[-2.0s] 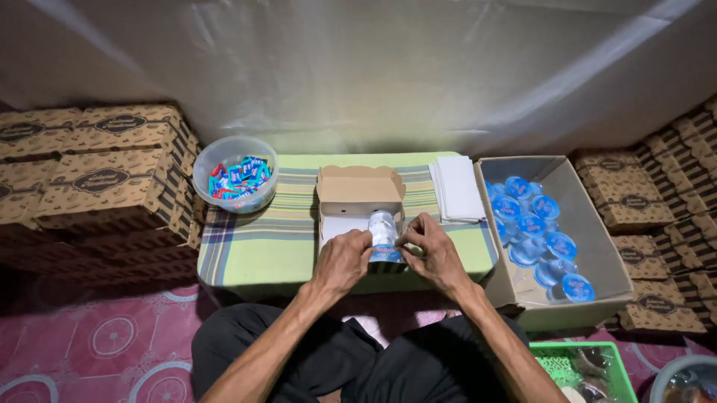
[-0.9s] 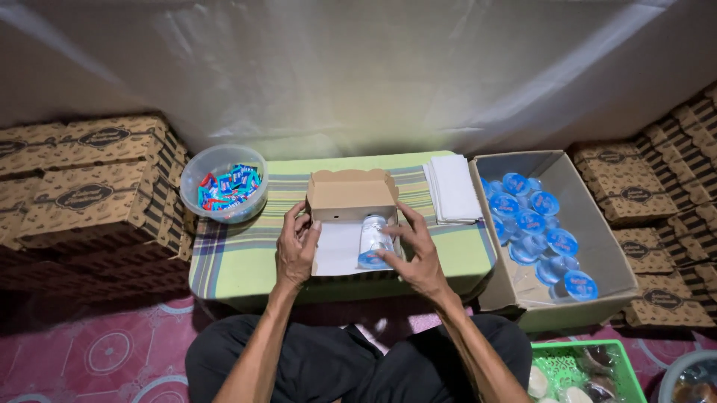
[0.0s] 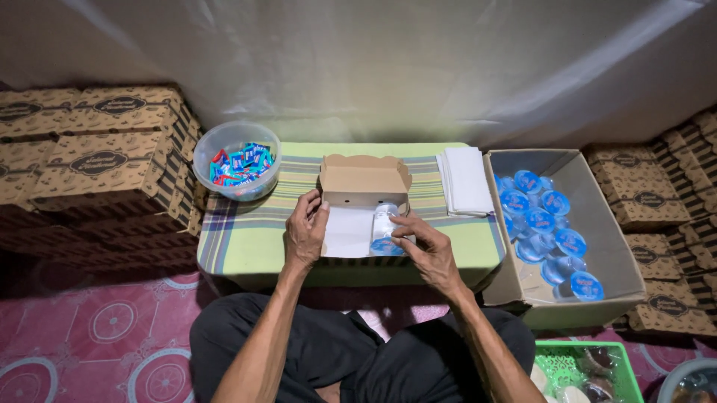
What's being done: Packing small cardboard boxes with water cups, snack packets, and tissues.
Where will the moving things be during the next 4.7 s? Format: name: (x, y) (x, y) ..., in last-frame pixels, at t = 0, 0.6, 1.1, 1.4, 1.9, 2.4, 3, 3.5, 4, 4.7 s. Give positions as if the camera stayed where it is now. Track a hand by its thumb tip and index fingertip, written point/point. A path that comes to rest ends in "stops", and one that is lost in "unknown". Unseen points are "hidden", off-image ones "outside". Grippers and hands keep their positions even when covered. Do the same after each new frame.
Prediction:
right hand: (395, 241)/(393, 237) (390, 241)/(391, 238) (386, 246)/(389, 243) (386, 249)/(388, 245) (386, 241)/(387, 238) (384, 242)/(386, 240) (385, 245)/(389, 235) (540, 236)/(543, 228) (512, 292)/(521, 281) (517, 281)/(520, 276)

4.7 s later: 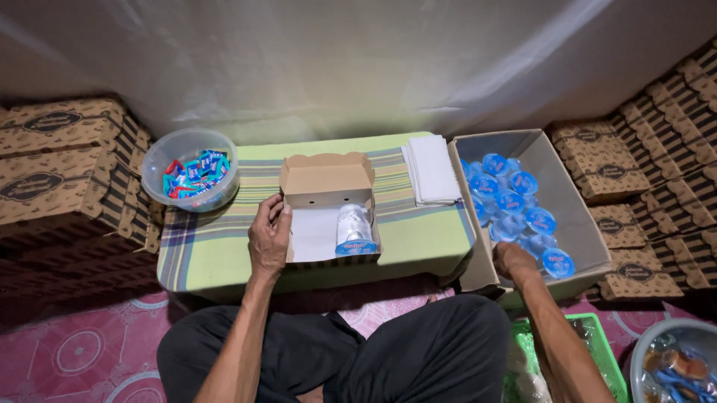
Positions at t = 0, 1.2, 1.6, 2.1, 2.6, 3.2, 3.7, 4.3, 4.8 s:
thin clear drinking straw: hidden hidden (457, 256) (425, 208) (372, 227) (370, 220) hidden hidden hidden
right hand: (493, 265)/(496, 259) (524, 233)/(520, 237) (463, 259)/(463, 257) (438, 250)/(429, 248) (382, 249)/(383, 243) (372, 226)/(377, 224) (369, 224)/(373, 229) (371, 221)/(375, 223) (390, 225)/(383, 224)

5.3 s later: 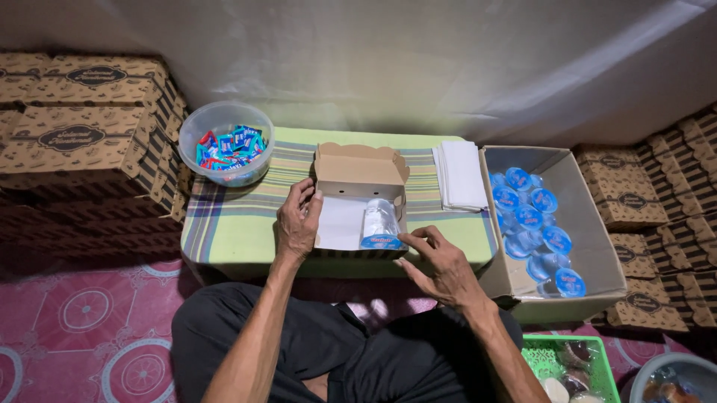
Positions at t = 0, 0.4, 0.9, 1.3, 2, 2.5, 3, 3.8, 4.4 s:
right hand: (401, 259)/(399, 237) (404, 255)/(401, 242) (405, 256)/(400, 249) (401, 257)/(405, 243) (375, 235)/(370, 230) (400, 209)/(412, 187) (404, 207)/(400, 192) (407, 224)/(405, 208) (499, 294)/(498, 277)

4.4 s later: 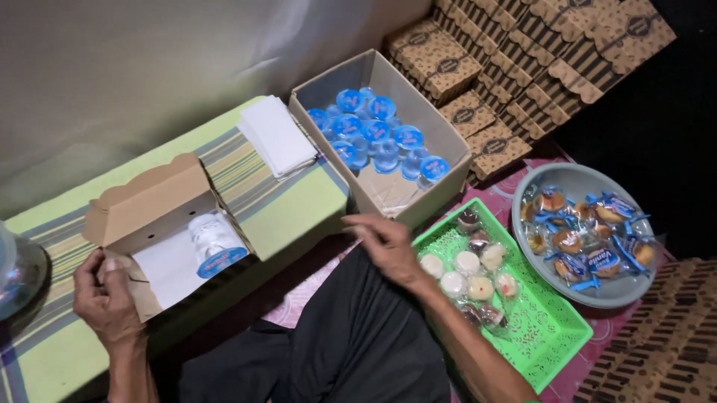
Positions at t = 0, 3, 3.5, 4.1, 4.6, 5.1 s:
blue Susu Vanila bun packet: (586, 265) (589, 260) (595, 257) (484, 222) (350, 250) (197, 304)
right hand: (357, 233)/(348, 220) (595, 246)/(602, 244) (628, 251)/(633, 252) (517, 215)/(525, 213) (387, 218)/(393, 211) (263, 241)/(267, 222)

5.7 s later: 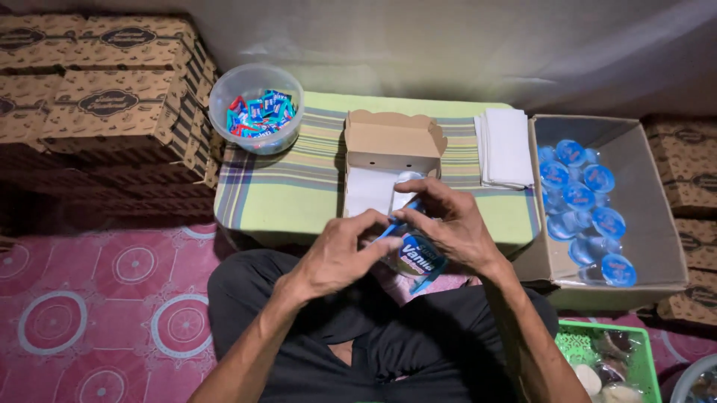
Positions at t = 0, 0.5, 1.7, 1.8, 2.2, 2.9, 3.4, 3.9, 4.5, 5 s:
blue Susu Vanila bun packet: (416, 255) (390, 224) (386, 161) (382, 167) (379, 175) (378, 178) (380, 170) (380, 174) (380, 174) (374, 178)
left hand: (388, 243)/(392, 229) (359, 219)/(357, 223) (366, 165)/(359, 155) (363, 165)/(357, 155) (361, 169)/(351, 162) (361, 159)/(349, 161) (375, 202)/(379, 175) (380, 207)/(375, 176) (382, 197)/(377, 166) (344, 179)/(344, 154)
right hand: (402, 215)/(399, 185) (454, 209)/(453, 195) (411, 172)/(423, 132) (408, 173)/(415, 136) (407, 170)/(409, 152) (408, 161)/(407, 156) (384, 210)/(383, 181) (390, 206)/(385, 180) (392, 200)/(388, 170) (406, 221)/(413, 184)

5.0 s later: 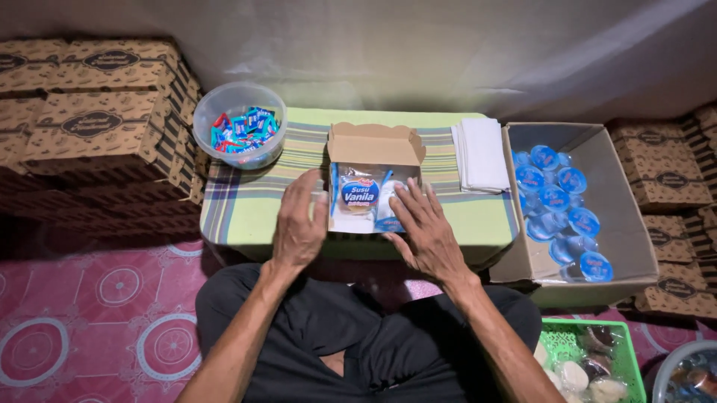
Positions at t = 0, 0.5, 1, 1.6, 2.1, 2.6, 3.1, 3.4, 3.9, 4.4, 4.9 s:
wrapped white and brown round cake: hidden (553, 377) (553, 377) (551, 361) (549, 350) (599, 342) (488, 256) (415, 191) (381, 185) (382, 209) (376, 212)
left hand: (324, 195)/(324, 172) (321, 201)/(321, 191) (327, 201)/(330, 190) (328, 201)/(330, 192) (330, 203)/(332, 192) (322, 205)/(327, 193) (319, 202)/(321, 192) (318, 203)/(324, 191) (318, 202)/(324, 191) (317, 202)/(322, 189) (311, 190)/(315, 168)
right hand: (386, 233)/(391, 197) (404, 265)/(417, 237) (519, 303)/(530, 286) (531, 376)/(527, 338) (540, 358)/(546, 333) (609, 352)/(608, 333) (491, 262)/(508, 237) (411, 193)/(423, 168) (380, 187)/(396, 151) (375, 225)/(415, 154) (373, 230)/(410, 161)

